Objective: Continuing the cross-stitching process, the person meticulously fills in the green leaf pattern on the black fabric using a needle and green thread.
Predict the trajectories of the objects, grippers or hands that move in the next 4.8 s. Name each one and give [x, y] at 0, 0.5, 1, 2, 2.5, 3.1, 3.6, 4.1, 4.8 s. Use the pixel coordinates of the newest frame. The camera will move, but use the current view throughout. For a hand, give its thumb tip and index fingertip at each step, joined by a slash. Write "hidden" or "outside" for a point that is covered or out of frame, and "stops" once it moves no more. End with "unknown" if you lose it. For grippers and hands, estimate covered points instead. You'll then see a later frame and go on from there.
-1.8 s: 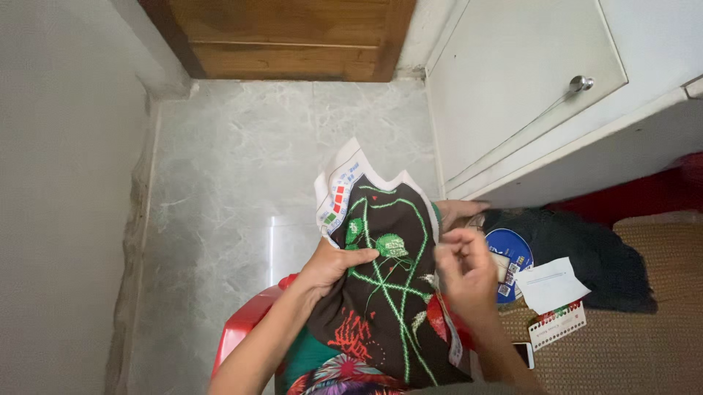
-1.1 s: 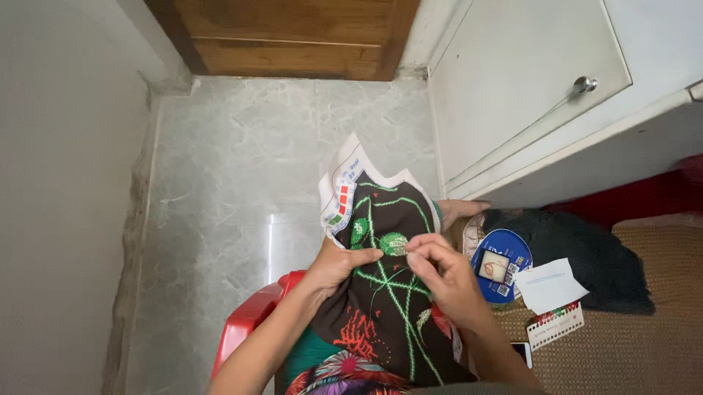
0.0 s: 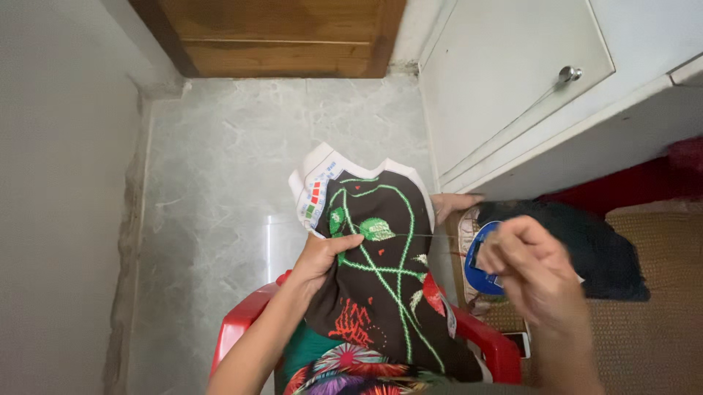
needle with green thread: [483, 244] [407, 244] [373, 267] [369, 245] [377, 242] [393, 252] [374, 249] stops
left hand: [363, 238]/[353, 208] [351, 238]/[340, 216] [349, 237]/[338, 215] [359, 248]/[348, 223] [364, 257]/[354, 237] [365, 256]/[358, 239] [364, 257]/[353, 233] [364, 255]/[353, 232] [367, 253]/[356, 237]
right hand: [506, 242]/[499, 248] [421, 232]/[417, 232] [377, 277]/[374, 269] [371, 243]/[369, 241] [381, 238]/[381, 242] [406, 255]/[395, 253] [391, 254]/[377, 249] [394, 253]/[374, 248] [388, 251]/[376, 254]

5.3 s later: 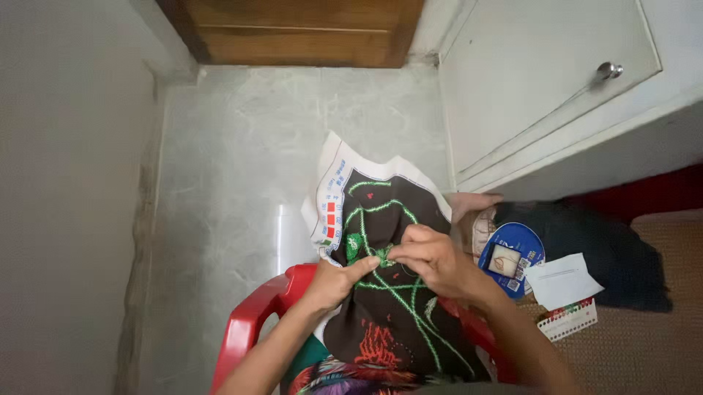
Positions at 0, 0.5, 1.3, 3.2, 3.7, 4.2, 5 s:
left hand: [382, 258]/[373, 236] [383, 259]/[378, 236] [382, 264]/[382, 236] [374, 242]/[365, 220] [369, 243]/[362, 221] [370, 246]/[362, 221] [375, 257]/[365, 225]
right hand: [397, 258]/[384, 259] [397, 262]/[387, 261] [390, 271]/[390, 270] unknown

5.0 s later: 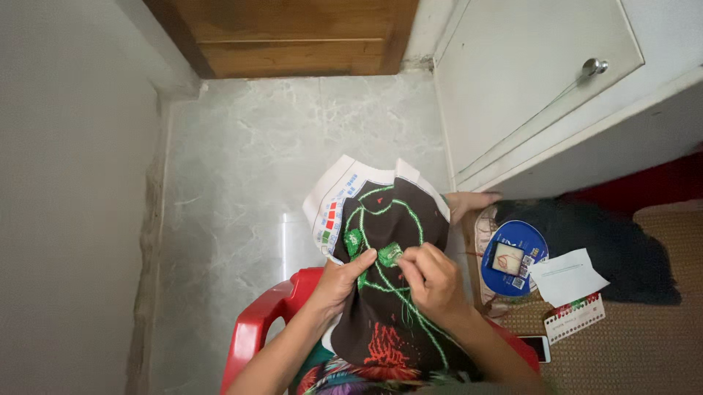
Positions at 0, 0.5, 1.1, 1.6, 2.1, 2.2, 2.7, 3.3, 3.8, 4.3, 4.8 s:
left hand: [376, 254]/[365, 224] [379, 262]/[367, 229] [378, 261]/[368, 230] [379, 261]/[368, 230] [379, 261]/[370, 233] [378, 261]/[371, 233] [379, 260]/[370, 231] [380, 261]/[371, 234] [385, 262]/[377, 233] [383, 263]/[376, 236] [382, 264]/[375, 240]
right hand: [402, 260]/[404, 266] [406, 270]/[400, 263] [414, 267]/[396, 261] [413, 268]/[395, 261] [411, 270]/[395, 259] [409, 269]/[395, 260] [413, 270]/[394, 260] [409, 269]/[394, 261] [404, 260]/[398, 265] [401, 263]/[389, 264] [406, 273]/[393, 265]

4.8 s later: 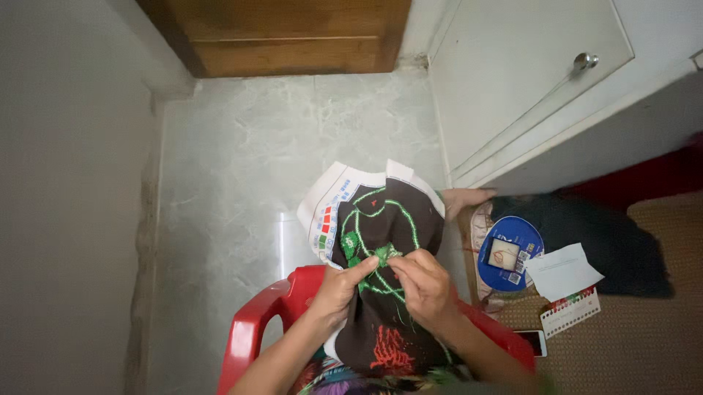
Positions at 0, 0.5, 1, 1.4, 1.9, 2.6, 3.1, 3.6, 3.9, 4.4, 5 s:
black cross-stitch fabric with white border: [384, 278] [383, 277] [382, 278] [382, 279] [382, 278] [378, 273] [381, 270] [382, 269] [380, 268] [374, 269] [373, 266]
needle with green thread: [388, 260] [385, 259] [384, 259] [385, 260] [385, 254] [368, 248] [386, 204] [613, 111] [559, 153] [375, 242] [378, 252]
left hand: [378, 260]/[370, 237] [376, 261]/[371, 237] [375, 261]/[373, 241] [377, 260]/[367, 235] [375, 261]/[364, 235] [368, 248]/[362, 228] [369, 245]/[360, 224] [364, 249]/[350, 221] [364, 247]/[349, 222] [369, 246]/[349, 218] [362, 246]/[343, 215]
right hand: [401, 268]/[389, 261] [397, 268]/[387, 258] [395, 268]/[387, 259] [393, 265]/[388, 263] [387, 257]/[385, 254] [368, 248]/[373, 254] [393, 198]/[386, 203] [642, 109]/[644, 109] [577, 164]/[579, 156] [377, 242]/[377, 242] [388, 259]/[380, 253]

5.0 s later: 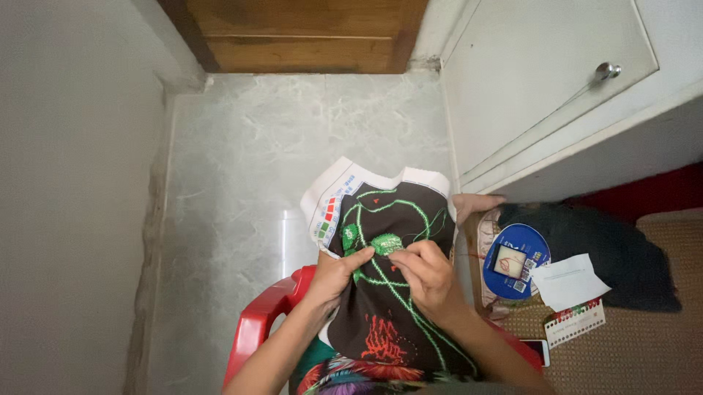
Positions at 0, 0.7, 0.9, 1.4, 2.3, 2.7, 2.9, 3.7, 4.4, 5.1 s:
left hand: [373, 248]/[354, 216] [372, 248]/[353, 218] [372, 249]/[353, 219] [377, 246]/[360, 220] [380, 248]/[364, 227] [382, 252]/[368, 228] [381, 256]/[369, 231] [379, 261]/[368, 231] [382, 260]/[373, 234] [382, 261]/[373, 238]

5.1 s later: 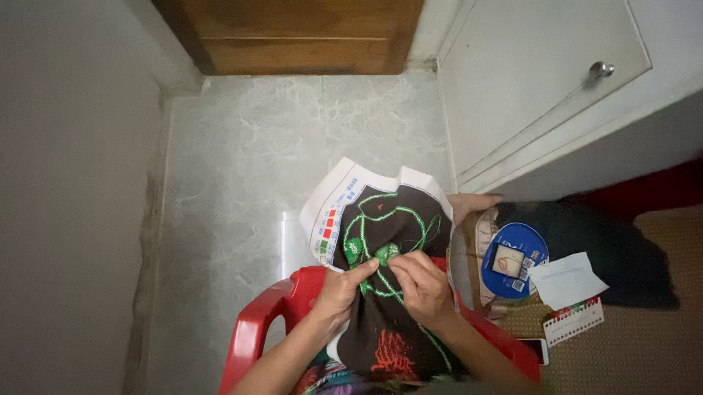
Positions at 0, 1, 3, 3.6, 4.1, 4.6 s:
left hand: [378, 263]/[369, 240] [379, 266]/[364, 229] [369, 244]/[358, 228] [372, 255]/[359, 228] [370, 253]/[357, 227] [371, 253]/[351, 225]
right hand: [396, 267]/[389, 261] [407, 271]/[407, 264] unknown

